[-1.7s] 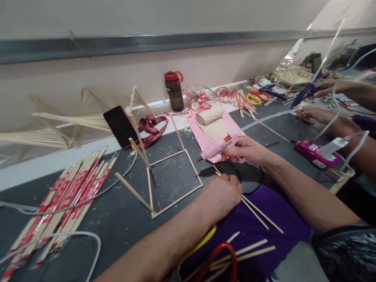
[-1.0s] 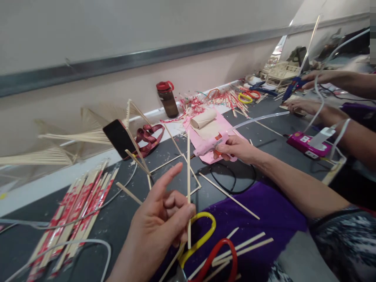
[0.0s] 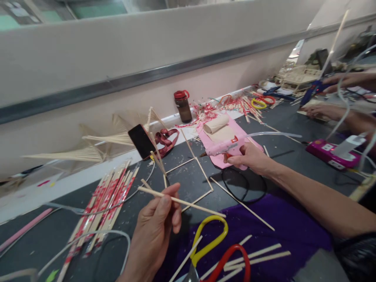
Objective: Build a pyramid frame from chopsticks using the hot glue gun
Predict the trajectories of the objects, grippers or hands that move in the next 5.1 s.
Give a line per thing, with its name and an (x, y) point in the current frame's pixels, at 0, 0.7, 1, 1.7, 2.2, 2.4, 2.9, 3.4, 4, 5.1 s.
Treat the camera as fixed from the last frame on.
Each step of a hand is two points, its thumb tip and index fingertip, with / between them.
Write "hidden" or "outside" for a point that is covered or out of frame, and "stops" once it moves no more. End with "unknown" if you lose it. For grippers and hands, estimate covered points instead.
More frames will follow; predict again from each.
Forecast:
pink hot glue gun: (227, 148) (226, 153) (225, 155) (224, 158) (223, 158) (223, 158) (223, 158) (224, 150) (233, 137) (240, 143)
wooden chopstick: (182, 202) (154, 191) (145, 196) (141, 198) (141, 197) (141, 198) (143, 197) (131, 203) (150, 200) (168, 205)
left hand: (171, 195)/(177, 188) (155, 185)/(161, 183) (163, 190)/(163, 184) (162, 192)/(163, 184) (161, 190)/(164, 184) (160, 190)/(163, 184) (161, 190)/(163, 184) (156, 194)/(158, 188) (171, 196)/(174, 190) (196, 196)/(193, 193)
right hand: (228, 162)/(228, 160) (229, 160)/(226, 166) (230, 163)/(227, 169) (229, 166)/(236, 172) (228, 167)/(236, 172) (228, 167)/(237, 172) (228, 167)/(235, 172) (228, 155)/(230, 157) (233, 134)/(236, 139) (221, 180)/(217, 180)

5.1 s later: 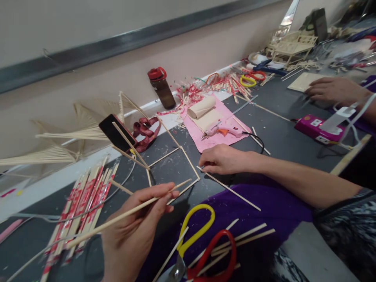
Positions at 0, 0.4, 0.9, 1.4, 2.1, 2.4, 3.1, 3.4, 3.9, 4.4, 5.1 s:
wooden chopstick: (132, 211) (162, 185) (161, 180) (165, 177) (166, 172) (167, 170) (173, 167) (172, 166) (173, 164) (171, 163) (171, 161)
left hand: (171, 195)/(168, 191) (182, 182)/(183, 178) (181, 178)/(181, 175) (184, 176)/(183, 174) (183, 173)/(184, 172) (184, 172)/(186, 172) (189, 171)/(190, 170) (192, 174)/(193, 171) (196, 174)/(196, 172) (195, 174)/(196, 177) (196, 174)/(197, 178)
right hand: (205, 170)/(202, 170) (203, 172)/(201, 173) (201, 176)/(200, 176) (201, 177)/(200, 176) (199, 180)/(200, 177) stops

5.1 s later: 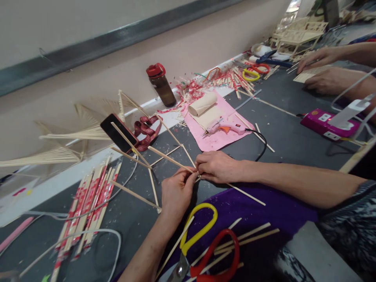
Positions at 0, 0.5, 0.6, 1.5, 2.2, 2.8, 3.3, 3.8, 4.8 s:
wooden chopstick: (172, 161) (175, 163) (177, 164) (174, 176) stops
wooden chopstick: (236, 188) (236, 188) (232, 187) (243, 179) (151, 246) hidden hidden hidden hidden
left hand: (197, 173)/(198, 176) (197, 176)/(196, 171) (194, 178)/(194, 171) (213, 214)/(219, 215) (215, 256)/(218, 241) (93, 248)/(97, 233) unknown
right hand: (200, 178)/(200, 175) (202, 173)/(199, 172) (203, 169)/(201, 169) (211, 157)/(216, 160) unknown

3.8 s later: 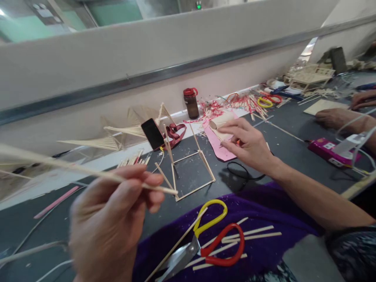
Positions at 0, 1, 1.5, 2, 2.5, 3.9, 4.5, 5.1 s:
pink hot glue gun: (235, 141) (235, 141) (238, 138) (239, 138) (238, 138) hidden (232, 160) (229, 156)
wooden chopstick: (100, 175) (148, 163) (147, 159) (143, 159) (139, 158) (130, 159) (137, 158) (143, 157)
left hand: (139, 179)/(138, 169) (194, 175)/(194, 173) (194, 174)/(193, 171) (195, 174)/(193, 170) (194, 174)/(194, 171) (183, 168)/(183, 165) (178, 165)/(180, 164) (180, 164)/(178, 163)
right hand: (225, 142)/(218, 134) (210, 178)/(211, 180) (246, 146)/(246, 142) (250, 144)/(249, 142) (250, 145)/(250, 144) unknown

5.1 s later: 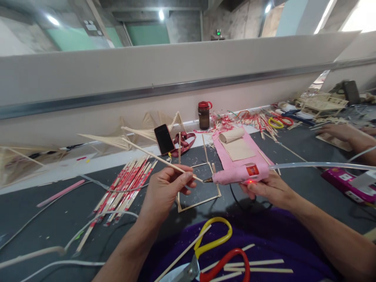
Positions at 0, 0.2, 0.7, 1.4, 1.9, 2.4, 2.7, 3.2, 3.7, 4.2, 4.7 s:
pink hot glue gun: (243, 172) (242, 173) (242, 173) (241, 169) (250, 139) (243, 148) (242, 152) stops
wooden chopstick: (163, 161) (164, 162) (164, 162) (151, 161) (147, 157) (151, 158) (153, 157) (156, 157) (159, 160) (185, 172) (192, 177)
left hand: (194, 173)/(191, 171) (192, 173)/(190, 172) (192, 171)/(189, 171) (179, 165)/(175, 164) (188, 170)/(178, 164) (190, 170)/(182, 165) (192, 170)/(184, 165) (193, 170)/(185, 165) (194, 172)/(191, 168) (210, 185)/(204, 184) (216, 187)/(210, 187)
right hand: (247, 187)/(249, 196) (246, 187)/(250, 197) (245, 186)/(251, 197) (246, 179)/(239, 185) (266, 164)/(253, 152) (245, 149)/(247, 152) (249, 150)/(247, 153) (258, 163)/(252, 157) (257, 165)/(252, 161) (236, 177)/(231, 173) (227, 190)/(221, 187)

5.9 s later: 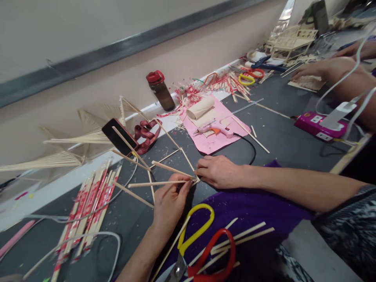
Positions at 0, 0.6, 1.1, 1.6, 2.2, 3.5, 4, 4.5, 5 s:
wooden chopstick: (162, 183) (163, 177) (162, 180) (163, 180) (164, 177) (167, 175) (171, 175) stops
right hand: (202, 178)/(200, 176) (201, 178)/(202, 177) (201, 178)/(204, 179) (202, 178)/(204, 179) (201, 178)/(204, 179) (199, 180)/(196, 178) (194, 179)/(193, 180) (194, 179)/(193, 180) (200, 181)/(200, 178)

